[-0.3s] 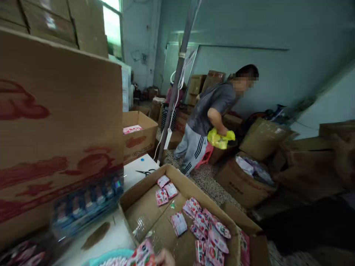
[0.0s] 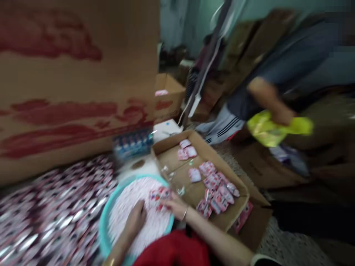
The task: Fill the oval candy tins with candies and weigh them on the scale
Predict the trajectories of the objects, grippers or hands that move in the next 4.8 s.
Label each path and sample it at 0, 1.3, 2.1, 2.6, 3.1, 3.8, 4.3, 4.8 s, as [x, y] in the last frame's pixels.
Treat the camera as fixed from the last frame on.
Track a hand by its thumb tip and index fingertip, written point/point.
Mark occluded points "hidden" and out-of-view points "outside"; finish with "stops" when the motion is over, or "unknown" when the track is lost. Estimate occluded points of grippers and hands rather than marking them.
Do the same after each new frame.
small metal scoop: hidden [135, 213] [140, 217] [141, 214] [101, 196] [128, 219] [144, 214] [139, 218]
pink oval candy tin: [160, 198] [160, 203] [154, 209] [155, 211] [103, 200] hidden hidden hidden
pink oval candy tin: [194, 175] [194, 175] [194, 175] [194, 175] [194, 175] [189, 174] [166, 201] [151, 212]
left hand: [149, 205]/[150, 204] [131, 218]/[134, 216] [133, 223]/[135, 221] [134, 224]/[135, 218] [100, 207]/[97, 202] [118, 226]/[121, 223] [144, 216]/[145, 213] [131, 225]/[133, 223]
right hand: [158, 199]/[157, 196] [161, 208]/[159, 198] [158, 213]/[154, 204] [154, 216]/[151, 207] [175, 178]/[176, 171] [189, 171]/[188, 170] [165, 207]/[167, 197] [155, 215]/[150, 207]

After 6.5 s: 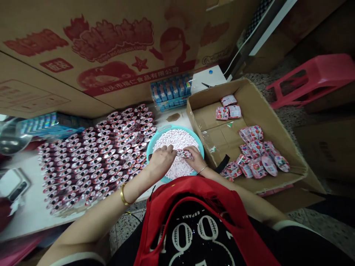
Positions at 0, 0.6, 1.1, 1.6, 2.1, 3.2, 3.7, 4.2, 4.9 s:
small metal scoop: [177, 152] [168, 148] [131, 143] [175, 152] [171, 152] [170, 148] [175, 152] [178, 153] [166, 134]
pink oval candy tin: [184, 154] [170, 149] [135, 144] hidden hidden hidden hidden hidden hidden
pink oval candy tin: [222, 113] [222, 113] [220, 112] [216, 124] [195, 149] [186, 153] [187, 156] [182, 154] [165, 136]
left hand: [170, 155]/[172, 157] [162, 155]/[162, 149] [134, 148]/[130, 142] [174, 154]/[176, 154] [167, 156]/[168, 152] [167, 151]/[169, 151] [172, 152]/[173, 150] [171, 154]/[173, 156] [163, 141]/[161, 135]
right hand: [185, 157]/[183, 150] [182, 150]/[181, 138] [215, 112]/[224, 105] [210, 129]/[219, 123] [195, 152]/[194, 144] [190, 156]/[186, 151] [189, 160]/[186, 153] [185, 157]/[182, 151] [181, 138]/[183, 126]

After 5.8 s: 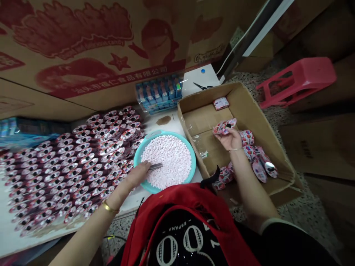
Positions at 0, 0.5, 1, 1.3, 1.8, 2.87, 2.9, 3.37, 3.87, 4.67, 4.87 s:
small metal scoop: [165, 154] [170, 159] [165, 166] [169, 167] [170, 157] [167, 168] [163, 168] [166, 173] [115, 167] [164, 167] [172, 160]
pink oval candy tin: [224, 127] [188, 172] [174, 165] [176, 166] [179, 175] [173, 167] [173, 167] [165, 173] [117, 169] hidden hidden
pink oval candy tin: hidden hidden hidden hidden hidden hidden hidden hidden hidden [221, 146] [199, 154]
right hand: [224, 126]/[221, 124] [186, 174]/[184, 166] [174, 170]/[173, 157] [175, 170]/[173, 158] [176, 179]/[174, 171] [174, 170]/[171, 162] [174, 170]/[171, 162] [167, 178]/[162, 169] [215, 140]/[216, 135] [220, 149]/[221, 136] [205, 155]/[204, 144]

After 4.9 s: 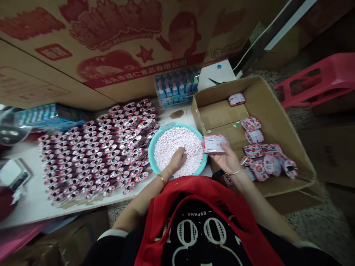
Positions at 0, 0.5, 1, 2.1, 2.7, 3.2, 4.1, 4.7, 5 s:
small metal scoop: [184, 151] [175, 150] [183, 150] [179, 151] [180, 149] [168, 112] [177, 139] [182, 154] [176, 155]
pink oval candy tin: [214, 143] [193, 149] [189, 151] [192, 152] [188, 153] [168, 115] [163, 118] stops
pink oval candy tin: [236, 99] [236, 99] [236, 99] [236, 99] [236, 99] [236, 99] [229, 123] [201, 168] [195, 156]
left hand: [185, 155]/[186, 154] [169, 153]/[171, 150] [173, 151]/[176, 153] [172, 153]/[175, 150] [176, 154]/[177, 150] [168, 117]/[165, 111] unknown
right hand: [221, 144]/[219, 135] [193, 153]/[193, 146] [191, 154]/[187, 146] [192, 156]/[191, 149] [188, 156]/[187, 149] [214, 108]/[216, 101] [227, 127]/[229, 121] [198, 173]/[200, 166] [196, 160]/[195, 154]

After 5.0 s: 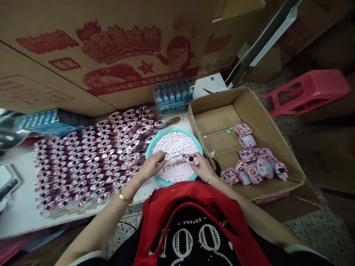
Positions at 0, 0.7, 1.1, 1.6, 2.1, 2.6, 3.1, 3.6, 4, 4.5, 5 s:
small metal scoop: [172, 158] [171, 150] [177, 152] [174, 156] [178, 156] [180, 139] [159, 115] [163, 149] [176, 155] [174, 155] [177, 153]
pink oval candy tin: [191, 159] [186, 156] [189, 164] [187, 159] [183, 157] [180, 139] [160, 121] stops
pink oval candy tin: [243, 129] [243, 129] [243, 129] [243, 129] [243, 129] [243, 129] [240, 127] [227, 130] [195, 177] [195, 156] [185, 152]
left hand: [167, 161]/[169, 156] [163, 154]/[165, 154] [176, 155]/[178, 153] [167, 158]/[169, 154] [170, 158]/[172, 159] [174, 142]/[175, 137] [160, 116]/[157, 113] [157, 152]/[159, 150] [175, 157]/[178, 156] [169, 157]/[170, 153] [168, 156]/[170, 156]
right hand: [191, 163]/[191, 157] [189, 161]/[185, 154] [192, 168]/[189, 161] [188, 163]/[186, 156] [185, 161]/[182, 154] [179, 145]/[179, 134] [237, 128]/[248, 123] [222, 131]/[228, 129] [197, 181]/[194, 170] [197, 161]/[194, 152] [190, 156]/[184, 149]

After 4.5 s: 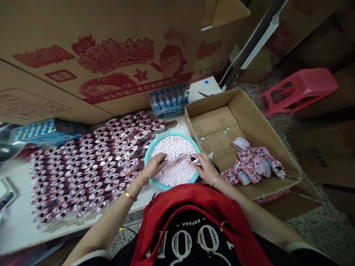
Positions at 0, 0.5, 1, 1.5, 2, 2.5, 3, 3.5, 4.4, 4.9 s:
small metal scoop: [172, 159] [175, 157] [165, 151] [174, 154] [173, 158] [179, 153] [167, 120] [163, 124] [177, 160] [174, 159]
pink oval candy tin: [193, 159] [184, 155] [188, 159] [188, 167] [183, 157] [180, 155] [169, 122] [164, 125] hidden hidden
pink oval candy tin: [241, 144] [241, 144] [241, 144] [241, 144] [241, 144] [241, 144] [241, 144] [225, 151] [192, 165] [184, 159]
left hand: [167, 161]/[168, 157] [166, 160]/[169, 160] [159, 153]/[162, 153] [175, 156]/[177, 153] [165, 161]/[168, 160] [172, 159]/[174, 150] [167, 126]/[164, 123] [162, 129]/[160, 127] [176, 160]/[178, 157] [165, 163]/[167, 162]
right hand: [195, 164]/[192, 155] [189, 159]/[182, 153] [193, 163]/[186, 155] [192, 171]/[185, 164] [188, 161]/[182, 154] [182, 160]/[178, 153] [221, 126]/[226, 121] unknown

